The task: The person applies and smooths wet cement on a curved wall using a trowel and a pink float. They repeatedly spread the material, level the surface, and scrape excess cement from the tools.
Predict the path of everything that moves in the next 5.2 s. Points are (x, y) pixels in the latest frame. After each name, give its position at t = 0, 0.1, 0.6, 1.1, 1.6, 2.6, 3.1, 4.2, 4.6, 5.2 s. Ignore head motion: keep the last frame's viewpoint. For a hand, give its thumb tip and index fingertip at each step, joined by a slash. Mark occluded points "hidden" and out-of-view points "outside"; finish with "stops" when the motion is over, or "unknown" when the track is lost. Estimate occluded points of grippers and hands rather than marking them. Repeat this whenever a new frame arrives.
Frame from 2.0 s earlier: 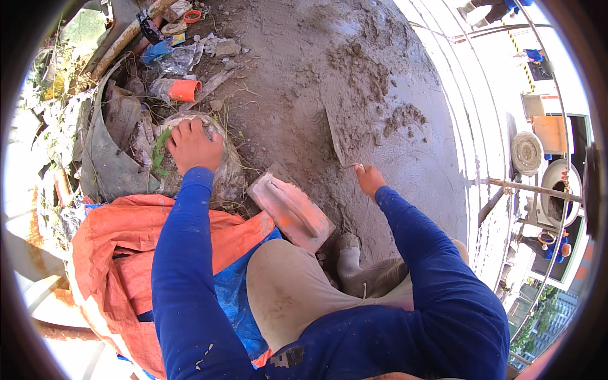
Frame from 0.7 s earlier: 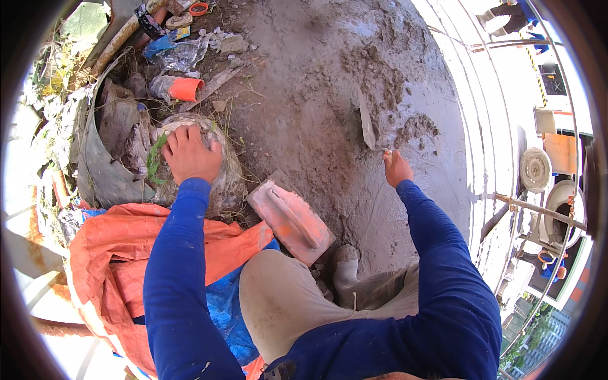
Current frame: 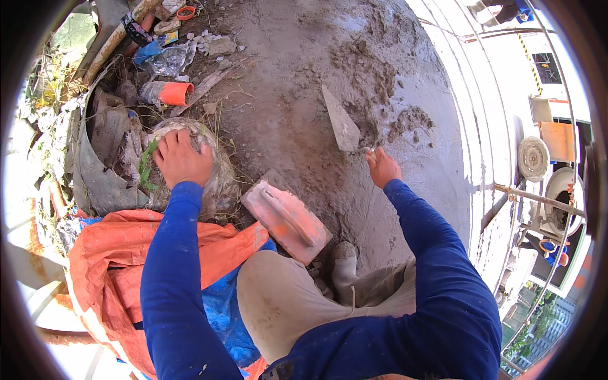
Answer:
pointed metal trowel with wooden handle: (346, 132) (327, 136) (399, 152) (354, 158) (356, 163) (351, 129) (349, 113) (348, 138) (346, 138) (347, 148)
right hand: (369, 158)/(378, 158) (353, 158)/(364, 158) (412, 169)/(418, 173) (369, 185)/(375, 181) (370, 184)/(374, 180) (363, 156)/(368, 142) (361, 128)/(367, 117) (359, 172)/(366, 154) (351, 174)/(359, 155) (343, 180)/(353, 174)

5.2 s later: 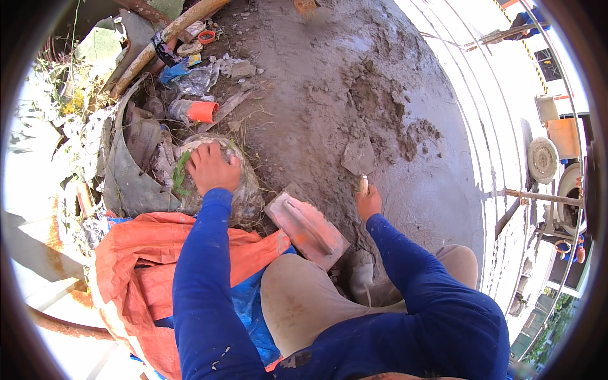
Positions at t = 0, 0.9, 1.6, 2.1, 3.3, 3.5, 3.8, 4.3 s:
pointed metal trowel with wooden handle: (359, 161) (353, 179) (357, 175) (397, 185) (417, 210) stops
right hand: (357, 192)/(366, 186) (351, 214)/(362, 199) (365, 208)/(367, 204) (415, 207)/(410, 208) (439, 233)/(436, 218) (439, 233)/(436, 217) (437, 233)/(434, 217) (434, 234)/(432, 218)

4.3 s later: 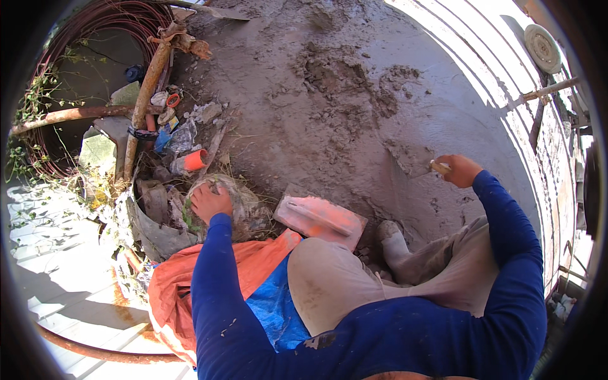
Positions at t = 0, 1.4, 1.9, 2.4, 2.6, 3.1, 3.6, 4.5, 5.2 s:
pointed metal trowel with wooden handle: (415, 162) (413, 166) (415, 163) (414, 163) (414, 163) (415, 162) (416, 162) (416, 163) (420, 128)
right hand: (445, 178)/(438, 162) (443, 181)/(435, 167) (443, 180)/(435, 163) (444, 181)/(436, 163) (444, 181)/(436, 164) (444, 179)/(434, 162) (446, 180)/(435, 163) (445, 180)/(437, 163) (449, 153)/(444, 144)

